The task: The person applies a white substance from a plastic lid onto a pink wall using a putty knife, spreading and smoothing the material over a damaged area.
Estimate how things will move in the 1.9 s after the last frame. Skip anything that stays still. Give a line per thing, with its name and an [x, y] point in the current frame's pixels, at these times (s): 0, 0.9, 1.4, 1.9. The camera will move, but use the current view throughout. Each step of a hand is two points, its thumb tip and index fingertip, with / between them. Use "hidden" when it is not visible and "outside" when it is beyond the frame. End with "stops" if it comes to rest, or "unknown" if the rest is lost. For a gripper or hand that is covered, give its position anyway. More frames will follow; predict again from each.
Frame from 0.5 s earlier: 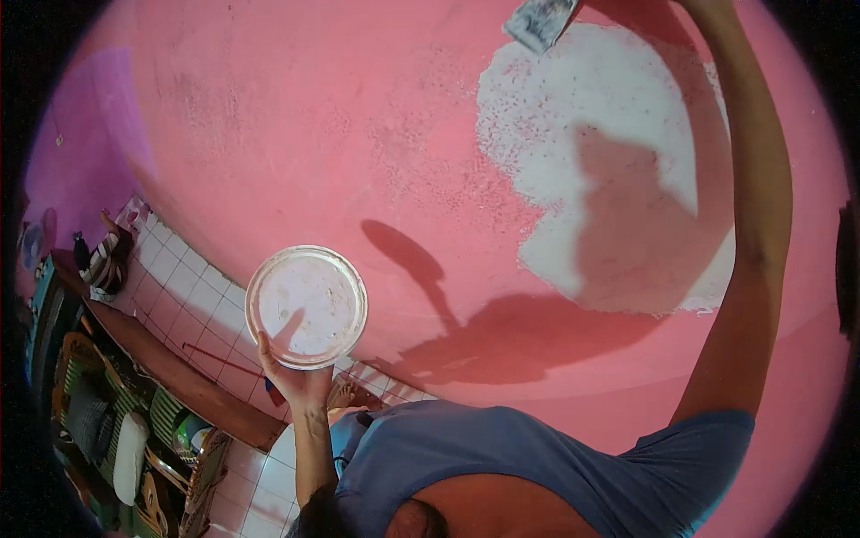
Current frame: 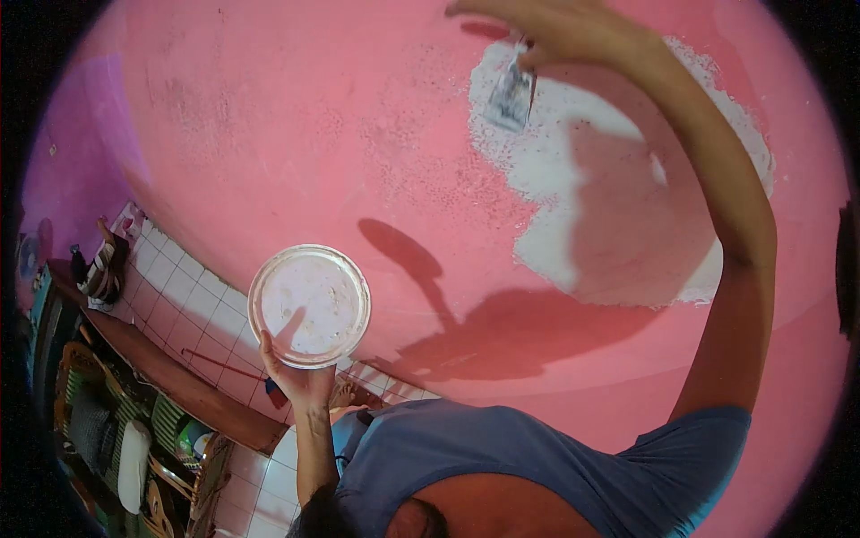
metal putty knife: [512, 94] [509, 96] [532, 131] [529, 112]
right hand: [534, 48]/[475, 4] [534, 44]/outside [552, 65]/[500, 19] [515, 60]/[470, 25]

